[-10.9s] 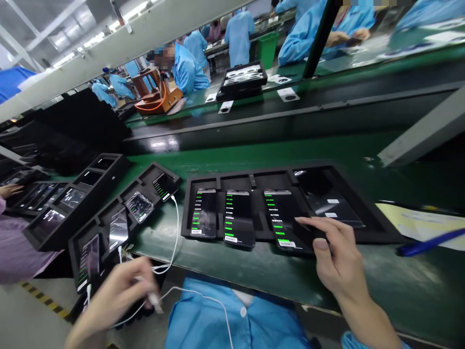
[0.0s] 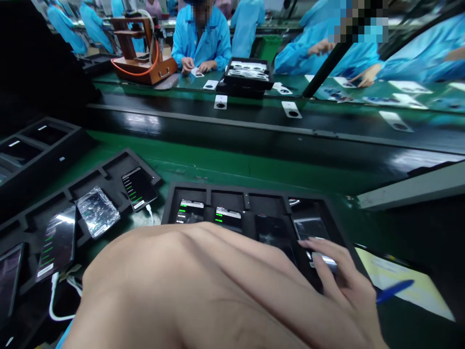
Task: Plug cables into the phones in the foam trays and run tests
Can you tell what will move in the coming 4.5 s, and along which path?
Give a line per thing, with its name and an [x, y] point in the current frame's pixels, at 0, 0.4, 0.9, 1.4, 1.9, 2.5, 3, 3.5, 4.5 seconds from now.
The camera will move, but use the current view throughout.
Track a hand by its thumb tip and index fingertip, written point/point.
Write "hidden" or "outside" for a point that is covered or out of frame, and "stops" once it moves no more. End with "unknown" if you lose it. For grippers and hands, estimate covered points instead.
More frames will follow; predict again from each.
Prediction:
white earphone cable: hidden outside [250, 293] [228, 283] [216, 311] [213, 306] [215, 296] stops
right hand: [314, 257]/[304, 245] [328, 297]/[308, 288] [337, 289]/[316, 278] [326, 268]/[305, 255] [220, 234]/[213, 206] [220, 241]/[211, 210] [229, 225]/[220, 203] unknown

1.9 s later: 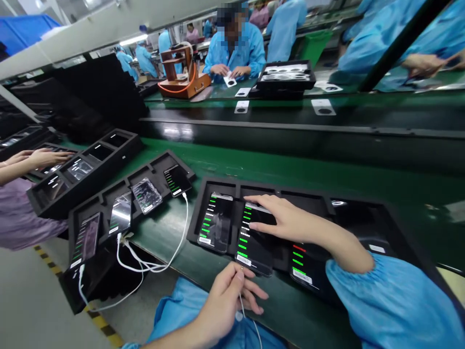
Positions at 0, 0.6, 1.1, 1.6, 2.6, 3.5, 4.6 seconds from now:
white earphone cable: [243, 311] [240, 305] [242, 297] [242, 297] [242, 297] hidden hidden
left hand: [245, 269]/[250, 279] [245, 259]/[257, 276] [229, 276]/[234, 268] [56, 280]/[69, 281] [108, 261]/[120, 255] [128, 237]/[124, 215] [93, 242]/[86, 227]
right hand: [249, 225]/[242, 201] [249, 232]/[240, 205] [258, 220]/[250, 199] unknown

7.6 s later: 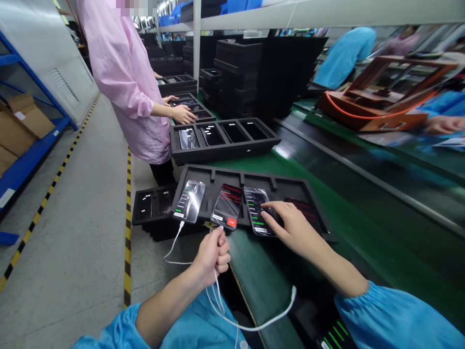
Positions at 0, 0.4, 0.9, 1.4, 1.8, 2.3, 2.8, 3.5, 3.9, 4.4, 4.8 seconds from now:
white USB cable: [173, 261] [173, 261] [173, 261] [173, 261] [173, 261] [173, 261] [173, 261] [173, 261] [173, 261] [191, 268] [184, 255]
white USB cable: [219, 291] [210, 279] [230, 299] [259, 311] [271, 314] [264, 321] stops
left hand: [227, 224]/[219, 242] [228, 224]/[226, 234] [244, 230]/[236, 246] [282, 238]/[276, 247] [270, 232]/[278, 241] [204, 218]/[202, 211] [189, 208]/[185, 194] [176, 196]/[175, 194] [177, 203]/[176, 211] [194, 212]/[191, 220] [186, 215]/[184, 223]
right hand: [262, 214]/[260, 210] [261, 202]/[259, 192] [255, 211]/[251, 189] [251, 201]/[251, 186] [252, 196]/[250, 190] [249, 190]/[251, 182] [250, 186]/[250, 184] [283, 199]/[277, 191] outside/[433, 305] outside outside

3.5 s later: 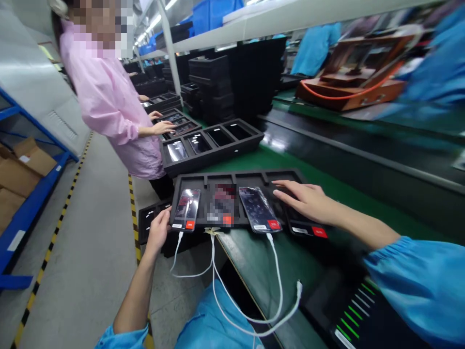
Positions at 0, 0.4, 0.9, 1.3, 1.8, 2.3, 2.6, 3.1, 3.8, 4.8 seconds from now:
white USB cable: [187, 276] [187, 276] [199, 281] [191, 268] hidden hidden hidden hidden hidden hidden
left hand: [171, 209]/[173, 208] [173, 216]/[175, 224] [191, 222]/[189, 231] [184, 226]/[184, 235] [179, 226]/[173, 227] [350, 331]/[373, 347] outside outside outside outside
right hand: [274, 193]/[269, 187] outside/[437, 275] outside outside outside outside outside outside [379, 317]/[367, 274] [393, 303]/[370, 265]

